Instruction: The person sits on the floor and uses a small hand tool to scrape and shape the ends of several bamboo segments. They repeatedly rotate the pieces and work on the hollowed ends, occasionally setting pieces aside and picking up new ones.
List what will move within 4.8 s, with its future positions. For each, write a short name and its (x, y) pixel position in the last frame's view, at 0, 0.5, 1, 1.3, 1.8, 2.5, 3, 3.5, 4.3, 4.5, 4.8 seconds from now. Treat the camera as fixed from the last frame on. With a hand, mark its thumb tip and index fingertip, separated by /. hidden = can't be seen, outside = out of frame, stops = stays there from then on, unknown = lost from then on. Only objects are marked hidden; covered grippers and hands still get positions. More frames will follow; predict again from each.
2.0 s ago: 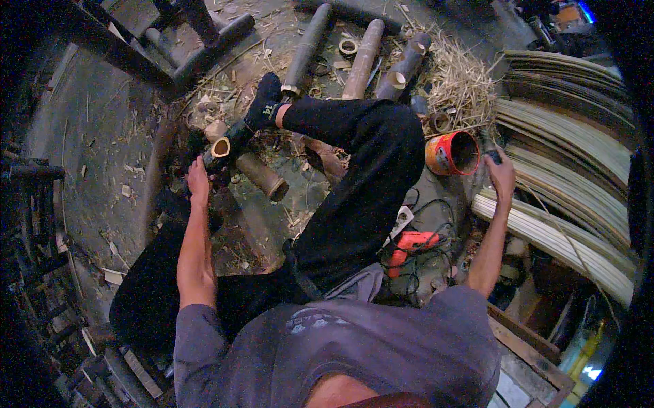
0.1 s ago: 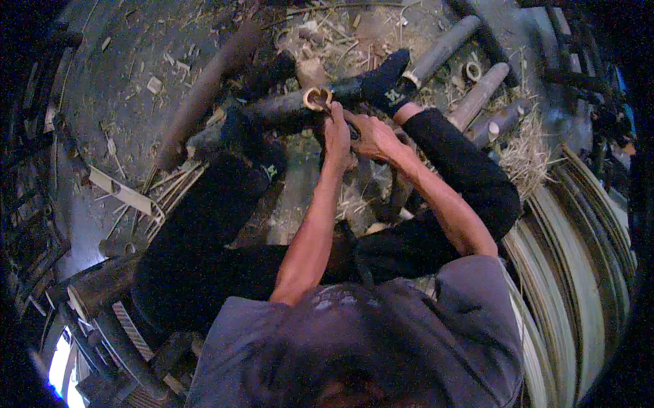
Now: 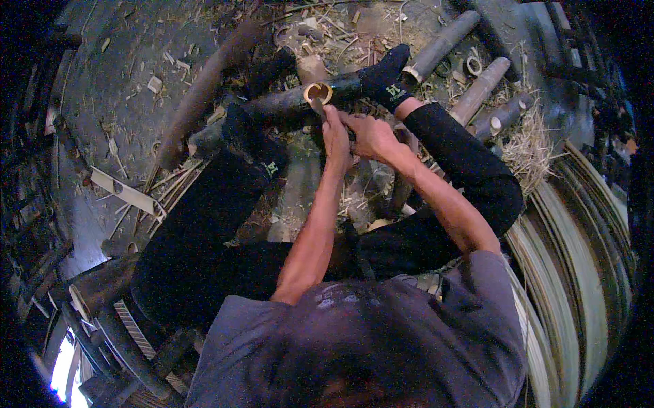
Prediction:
carving knife with thick dark handle: (337, 122) (309, 113) (317, 118) (325, 121) (347, 96) (342, 113) (302, 112) (365, 132) (279, 62) (291, 67) (341, 62)
left hand: (326, 108)/(343, 116) (323, 102)/(315, 112) (325, 105)/(315, 122) (337, 110)/(325, 118) (333, 74)/(349, 89) (338, 95)/(338, 114) (304, 88)/(289, 72) (304, 113)/(298, 86) (246, 46)/(262, 40) (251, 39)/(255, 36) (361, 22)/(365, 16)
right hand: (353, 143)/(340, 113) (288, 126)/(296, 112) (298, 130)/(308, 110) (307, 126)/(317, 112) (347, 105)/(343, 90) (343, 130)/(336, 113) (300, 92)/(299, 90) (377, 160)/(374, 110) (267, 39)/(275, 42) (265, 47)/(273, 43) (347, 28)/(356, 24)

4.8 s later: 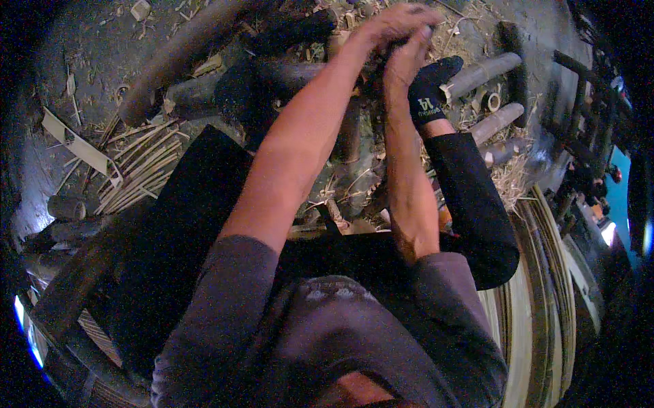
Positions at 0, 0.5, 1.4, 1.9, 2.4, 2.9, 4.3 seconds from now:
carving knife with thick dark handle: (386, 53) (354, 40) (312, 48) (286, 67) (333, 44) (381, 42) (349, 45)
left hand: (432, 26)/(435, 20) outside (319, 12)/(314, 6) (295, 14)/(286, 2) outside outside outside
right hand: (422, 28)/(423, 24) (364, 0)/outside (317, 23)/(314, 20) (281, 59)/(275, 46) (344, 9)/outside (398, 22)/(368, 17) (361, 7)/(351, 3)

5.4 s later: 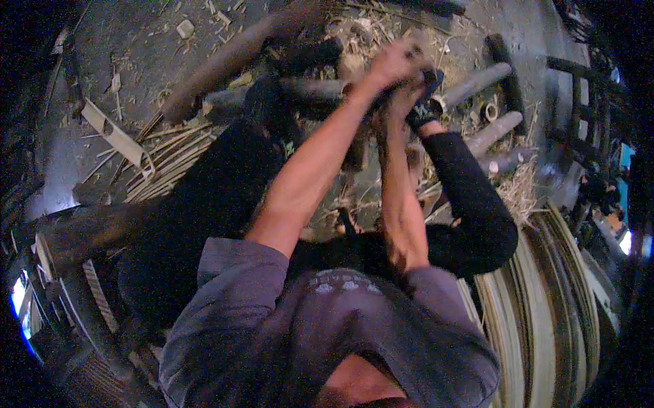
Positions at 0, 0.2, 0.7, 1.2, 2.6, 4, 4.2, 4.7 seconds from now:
carving knife with thick dark handle: (396, 84) (403, 81) (388, 131) (363, 127) (388, 100) (329, 112) (328, 102) (406, 101)
left hand: (427, 64)/(417, 57) (371, 51)/(358, 76) (397, 140)/(377, 122) (378, 114)/(361, 125) (383, 78)/(383, 94) (347, 99)/(329, 103) (341, 100)/(331, 95) (385, 56)/(393, 78)
right hand: (415, 64)/(415, 63) (412, 77)/(425, 74) (363, 142)/(394, 124) (356, 127)/(371, 107) (388, 108)/(384, 97) (323, 99)/(330, 88) (325, 93)/(324, 88) (399, 115)/(413, 95)

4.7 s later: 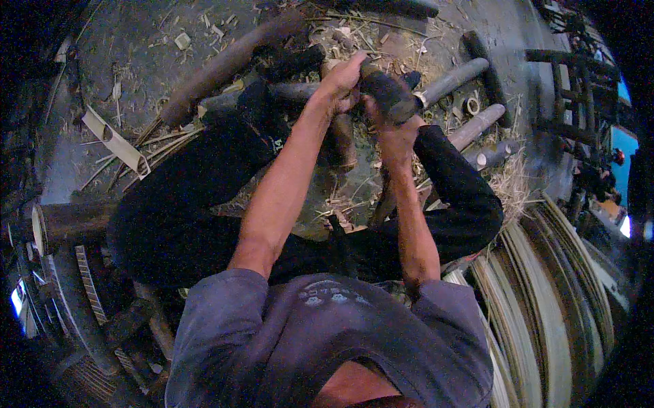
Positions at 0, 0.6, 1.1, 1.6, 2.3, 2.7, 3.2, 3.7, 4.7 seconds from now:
carving knife with thick dark handle: (384, 92) (337, 51) (342, 64) (364, 76) (373, 96) (325, 65) (306, 72) (372, 83) (298, 81)
left hand: (363, 55)/(372, 75) (317, 13)/(317, 21) (334, 16)/(339, 19) (387, 54)/(387, 50) (416, 78)/(417, 79) (327, 16)/(330, 16) (284, 51)/(293, 50) (407, 53)/(410, 54) (274, 60)/(275, 61)
right hand: (377, 101)/(389, 86) (336, 26)/(335, 28) (338, 26)/(345, 28) (371, 47)/(368, 47) (405, 85)/(396, 78) (330, 34)/(338, 34) (299, 66)/(302, 55) (393, 63)/(402, 62) (294, 70)/(289, 68)

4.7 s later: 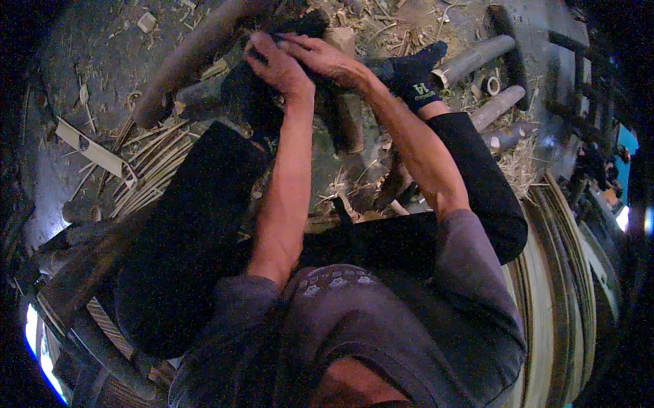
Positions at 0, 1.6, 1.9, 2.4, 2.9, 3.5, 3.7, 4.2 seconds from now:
carving knife with thick dark handle: (291, 59) (347, 117) (343, 113) (376, 78) (382, 78) (335, 111) (319, 86) (373, 123)
dark bamboo pole with carved hole: (312, 80) (312, 80) (312, 80) (312, 80) (312, 80) (312, 80) (312, 80) (303, 67)
left hand: (256, 38)/(259, 36) (372, 111)/(347, 102) (363, 98)/(347, 94) (367, 52)/(370, 71) (352, 50)/(355, 68) (335, 86)/(316, 93) (344, 48)/(318, 30) (332, 69)/(323, 50)
right hand: (284, 47)/(278, 42) (329, 116)/(358, 94) (325, 107)/(353, 86) (369, 90)/(366, 72) (365, 87)/(355, 70) (309, 102)/(319, 79) (321, 63)/(333, 54) (361, 139)/(382, 120)

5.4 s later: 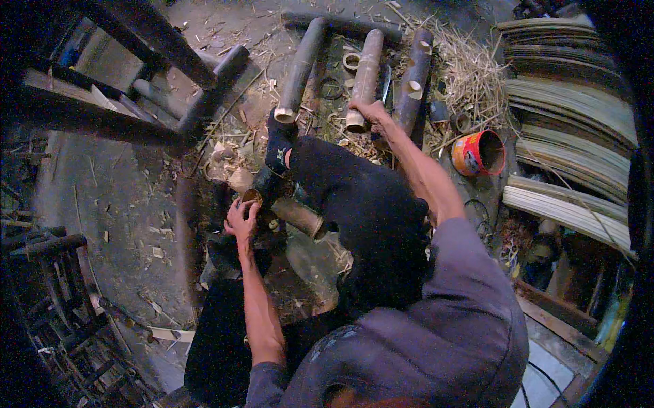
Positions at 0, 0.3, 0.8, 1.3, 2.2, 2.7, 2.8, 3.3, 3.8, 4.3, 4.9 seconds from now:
bamboo frame with two legs and crossbar: (337, 56) (343, 50) (336, 30) outside (161, 155) (175, 167) (181, 165) (191, 166) (205, 155) (208, 153) (210, 147)
left hand: (259, 201)/(256, 199) (239, 187)/(242, 189) (240, 92)/(243, 91) unknown
right hand: (357, 104)/(372, 105) (360, 84)/(358, 90) (375, 111)/(388, 97) (351, 137)/(415, 72) (145, 51)/outside (225, 113)/(226, 67) (229, 114)/(228, 70) (232, 117)/(226, 76) (247, 121)/(256, 79) (247, 122)/(255, 82) (256, 86)/(281, 47)

